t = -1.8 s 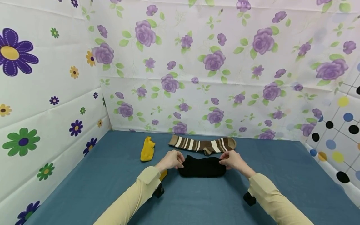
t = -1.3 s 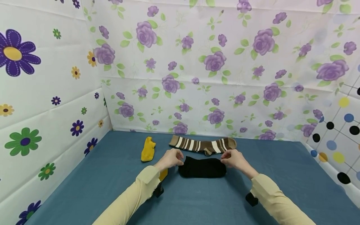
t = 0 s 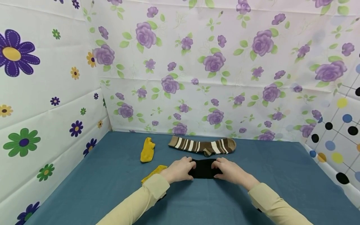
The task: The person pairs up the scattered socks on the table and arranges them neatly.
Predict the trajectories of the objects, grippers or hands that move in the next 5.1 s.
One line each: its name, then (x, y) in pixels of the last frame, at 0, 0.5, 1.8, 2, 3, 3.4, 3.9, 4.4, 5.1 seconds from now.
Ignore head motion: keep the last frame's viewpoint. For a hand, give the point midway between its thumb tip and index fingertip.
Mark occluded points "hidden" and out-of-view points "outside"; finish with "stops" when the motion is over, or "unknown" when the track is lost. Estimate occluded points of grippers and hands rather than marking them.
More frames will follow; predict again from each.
black ankle socks: (203, 169) (202, 167) (200, 164) (199, 164) (193, 164) stops
left hand: (192, 172) (191, 172) (190, 167) (186, 164) (168, 161) (159, 163) (154, 166) (148, 169) (146, 174)
right hand: (210, 172) (211, 173) (211, 170) (210, 170) (207, 168) (203, 168) (197, 167) (190, 166) (175, 167)

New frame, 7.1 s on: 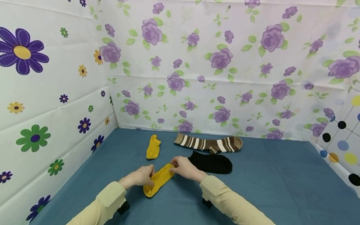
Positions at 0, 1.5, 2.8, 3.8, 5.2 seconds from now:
yellow ankle sock: (160, 179) (166, 177) (185, 176) (202, 180) (207, 184)
left hand: (152, 179) (159, 171) (177, 168) (194, 172) (193, 169)
right hand: (168, 165) (179, 165) (200, 166) (216, 173) (220, 175)

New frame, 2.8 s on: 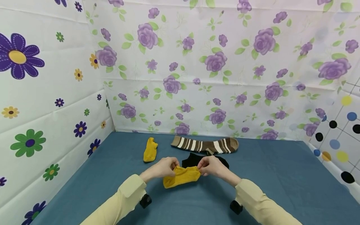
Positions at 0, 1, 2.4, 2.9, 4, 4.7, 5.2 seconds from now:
yellow ankle sock: (182, 177) (199, 180) (203, 184) (195, 183) stops
left hand: (174, 170) (191, 173) (190, 171) (172, 163) (150, 154) (148, 155) (149, 157)
right hand: (196, 168) (212, 174) (217, 176) (208, 171) (185, 161) (177, 161) (177, 162)

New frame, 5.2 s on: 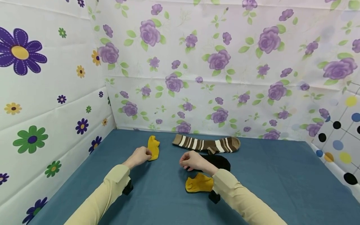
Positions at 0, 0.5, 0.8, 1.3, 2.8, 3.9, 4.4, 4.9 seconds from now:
yellow ankle sock: (154, 149) (155, 152) (156, 152) (155, 153) (154, 159) (155, 163) stops
left hand: (150, 155) (153, 157) (155, 155) (148, 146) (149, 145) (147, 150) (146, 151) (146, 152)
right hand: (178, 161) (177, 162) (175, 163) (165, 161) (157, 167) (164, 166) (164, 164) (165, 161)

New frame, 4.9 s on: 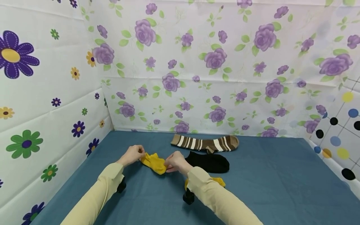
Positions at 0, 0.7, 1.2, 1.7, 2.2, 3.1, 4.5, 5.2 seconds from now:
yellow ankle sock: (155, 163) (160, 160) (164, 159) (168, 157) (172, 157) (182, 156) (195, 156) (200, 157)
left hand: (144, 153) (148, 153) (152, 152) (155, 150) (159, 149) (167, 149) (180, 150) (185, 151)
right hand: (163, 162) (170, 156) unknown

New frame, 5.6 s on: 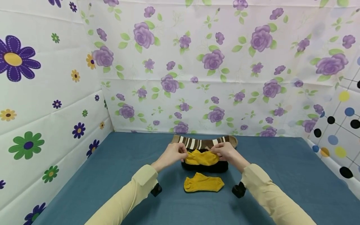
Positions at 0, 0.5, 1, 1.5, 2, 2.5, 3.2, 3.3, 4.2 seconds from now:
yellow ankle sock: (201, 158) (203, 160) (203, 166) (204, 174) (205, 177) (204, 181) stops
left hand: (185, 153) (186, 156) (186, 161) (187, 168) (186, 171) (186, 176) (193, 173) (193, 174) (187, 163)
right hand: (208, 149) (210, 151) (210, 157) (211, 165) (211, 167) (212, 172) (211, 172) (211, 174) (216, 159)

